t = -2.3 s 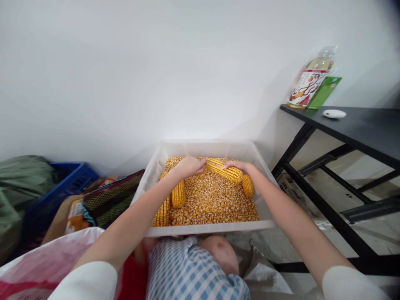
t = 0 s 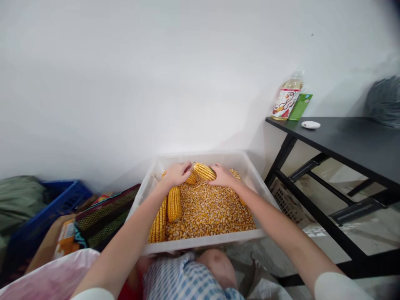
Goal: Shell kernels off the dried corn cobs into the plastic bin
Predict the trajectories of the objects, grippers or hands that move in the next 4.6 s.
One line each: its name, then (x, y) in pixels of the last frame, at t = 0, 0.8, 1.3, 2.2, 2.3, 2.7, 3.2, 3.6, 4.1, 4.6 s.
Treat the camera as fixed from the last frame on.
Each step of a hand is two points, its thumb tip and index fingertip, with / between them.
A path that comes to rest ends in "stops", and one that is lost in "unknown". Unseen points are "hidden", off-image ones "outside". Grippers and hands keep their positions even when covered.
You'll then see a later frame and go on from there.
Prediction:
dried yellow corn cob: (206, 172) (209, 174) (210, 175) (205, 174) (205, 174) (206, 173) (208, 175) (205, 177) (204, 176) (200, 180)
left hand: (191, 170)/(191, 170) (196, 175)/(195, 174) (198, 177)/(196, 177) (193, 172)/(191, 172) (190, 170)/(188, 170) (191, 167)/(191, 170) (194, 175)/(194, 178) (193, 177)/(190, 182) (191, 172)/(190, 180) (186, 181)/(185, 185)

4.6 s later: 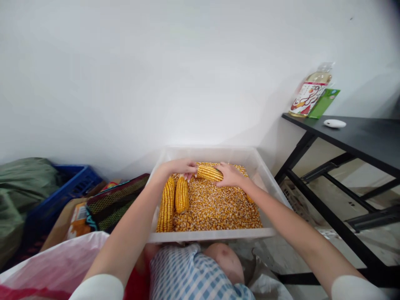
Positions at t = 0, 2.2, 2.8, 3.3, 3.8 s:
dried yellow corn cob: (210, 173) (203, 168) (207, 173) (209, 177) (206, 176)
green-handled screwdriver: hidden (226, 156) (219, 167) (218, 164) (227, 156)
left hand: (196, 173)/(195, 178) (200, 146)/(206, 150) (209, 152)/(212, 153) (213, 155)/(214, 157) (209, 153)/(213, 159)
right hand: (216, 184)/(214, 169) (217, 155)/(218, 156) (213, 167)/(211, 154) (216, 164)/(212, 159) (236, 143)/(223, 149)

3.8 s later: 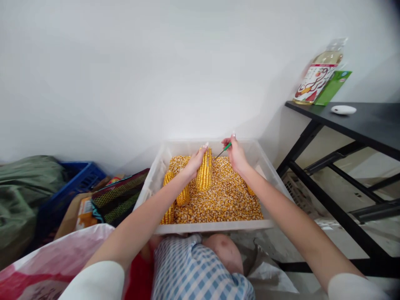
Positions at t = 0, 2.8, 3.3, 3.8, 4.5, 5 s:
dried yellow corn cob: (204, 170) hidden (199, 185) (192, 204) (199, 214) (214, 201)
green-handled screwdriver: (225, 149) hidden hidden (239, 185) hidden hidden
right hand: (234, 135)/(221, 142) (209, 262)/(203, 261) unknown

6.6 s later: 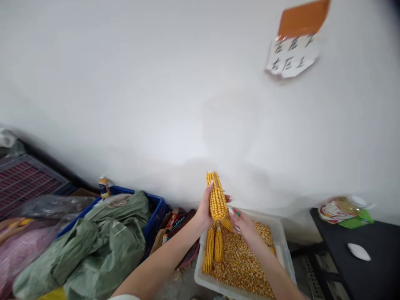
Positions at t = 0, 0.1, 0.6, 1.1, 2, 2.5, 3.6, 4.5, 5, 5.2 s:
dried yellow corn cob: (216, 197) (218, 190) (240, 208) (188, 237) (297, 206) (272, 218) (284, 244) (268, 210) (260, 222) (258, 225)
green-handled screwdriver: (236, 214) (252, 225) (377, 270) outside outside (335, 252) (345, 263) (289, 220) (277, 230) (273, 235)
left hand: (212, 186)/(223, 193) (213, 179)/(225, 185) (231, 186)/(255, 200) (181, 218)/(207, 227) (311, 204)/(302, 200) (288, 214)/(283, 215) (303, 235)/(295, 240) (281, 204)/(273, 207) (271, 214)/(264, 219) (268, 222)/(264, 224)
right hand: (230, 212)/(225, 215) (244, 217)/(238, 221) outside/(365, 230) unknown

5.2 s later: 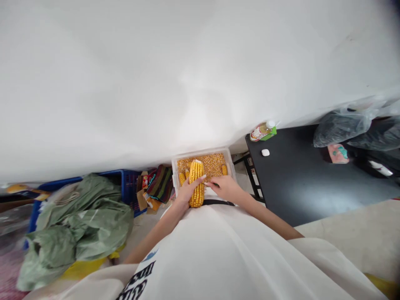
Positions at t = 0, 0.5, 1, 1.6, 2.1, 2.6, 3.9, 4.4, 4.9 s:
dried yellow corn cob: (197, 183) (200, 189) (199, 191) (199, 187) (200, 187) (200, 188) (200, 189) (201, 189) (199, 186)
right hand: (209, 185)/(212, 189) (211, 191)/(214, 193) (211, 199)/(211, 200) (211, 192)/(212, 197) (211, 190)/(213, 197) (211, 191)/(212, 197) (211, 188)/(212, 193) (212, 188)/(212, 192) (213, 192)/(214, 197)

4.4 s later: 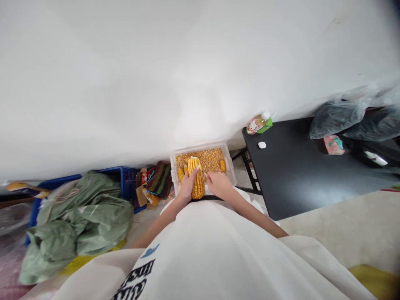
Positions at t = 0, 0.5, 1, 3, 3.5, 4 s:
right hand: (207, 176)/(208, 181) (207, 179)/(209, 185) (209, 178)/(213, 183) (213, 182)/(214, 184) (209, 182)/(213, 186) (209, 183)/(214, 186)

